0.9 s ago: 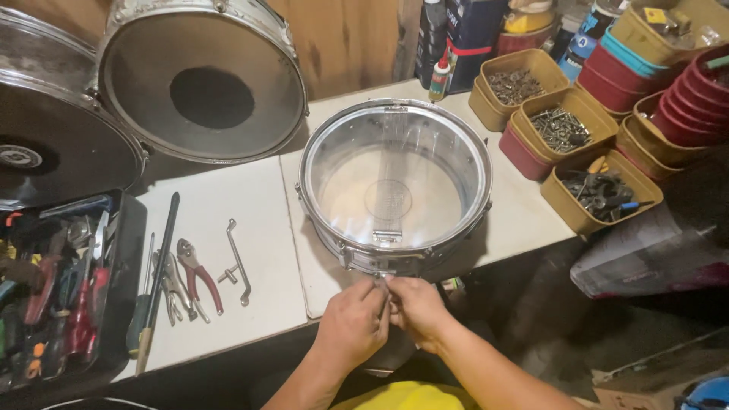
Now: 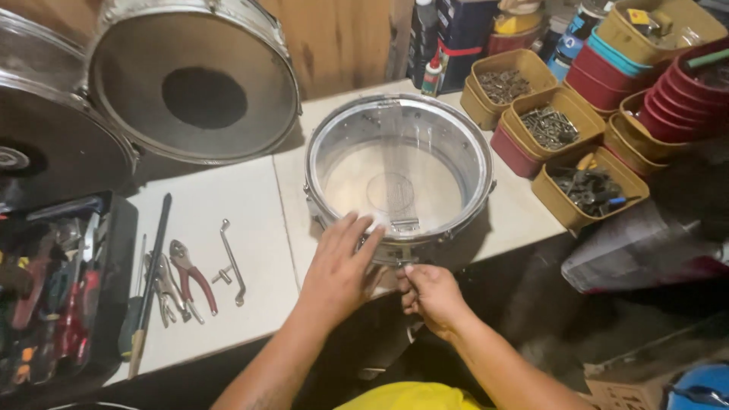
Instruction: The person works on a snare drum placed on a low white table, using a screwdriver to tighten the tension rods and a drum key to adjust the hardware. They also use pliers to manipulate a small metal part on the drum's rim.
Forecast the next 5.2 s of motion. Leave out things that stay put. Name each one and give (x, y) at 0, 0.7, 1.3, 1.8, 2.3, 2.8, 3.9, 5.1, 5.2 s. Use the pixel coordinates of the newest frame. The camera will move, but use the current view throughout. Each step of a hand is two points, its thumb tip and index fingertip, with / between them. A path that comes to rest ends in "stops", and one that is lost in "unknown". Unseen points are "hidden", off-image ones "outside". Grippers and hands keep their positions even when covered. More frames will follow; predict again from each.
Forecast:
left hand: (379, 266)/(380, 233) (408, 264)/(400, 234) (407, 262)/(402, 235) (404, 265)/(402, 236) (405, 260)/(403, 255) (397, 265)/(402, 259) (336, 276)/(340, 272) (336, 279)/(341, 273) (333, 282)/(338, 277)
right hand: (406, 267)/(399, 277) (418, 275)/(416, 292) (417, 273)/(421, 291) (415, 269)/(420, 290) (414, 268)/(419, 294) (414, 271)/(420, 292) (415, 272)/(423, 292) (410, 284)/(417, 289) (406, 282)/(415, 287)

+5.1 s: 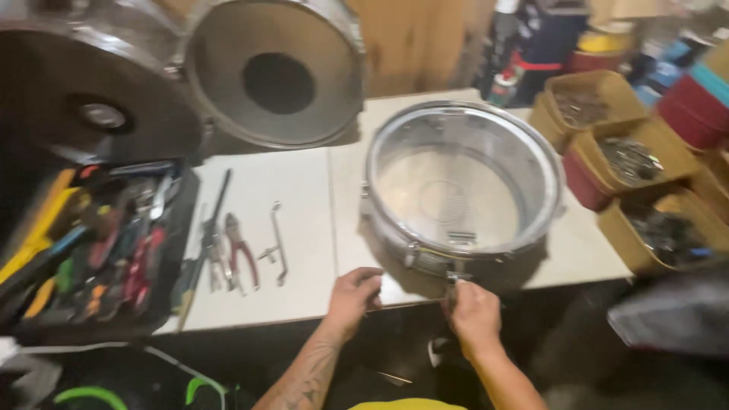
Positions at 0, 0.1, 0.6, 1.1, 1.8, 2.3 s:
left hand: (379, 279)/(383, 273) (376, 282)/(380, 277) (223, 273)/(213, 265) (163, 272)/(166, 267) (188, 284)/(188, 285) (193, 277)/(162, 273)
right hand: (452, 298)/(459, 304) (448, 295)/(458, 302) (458, 277)/(455, 303) (460, 277)/(462, 304) (453, 277)/(451, 301) (453, 282)/(449, 302)

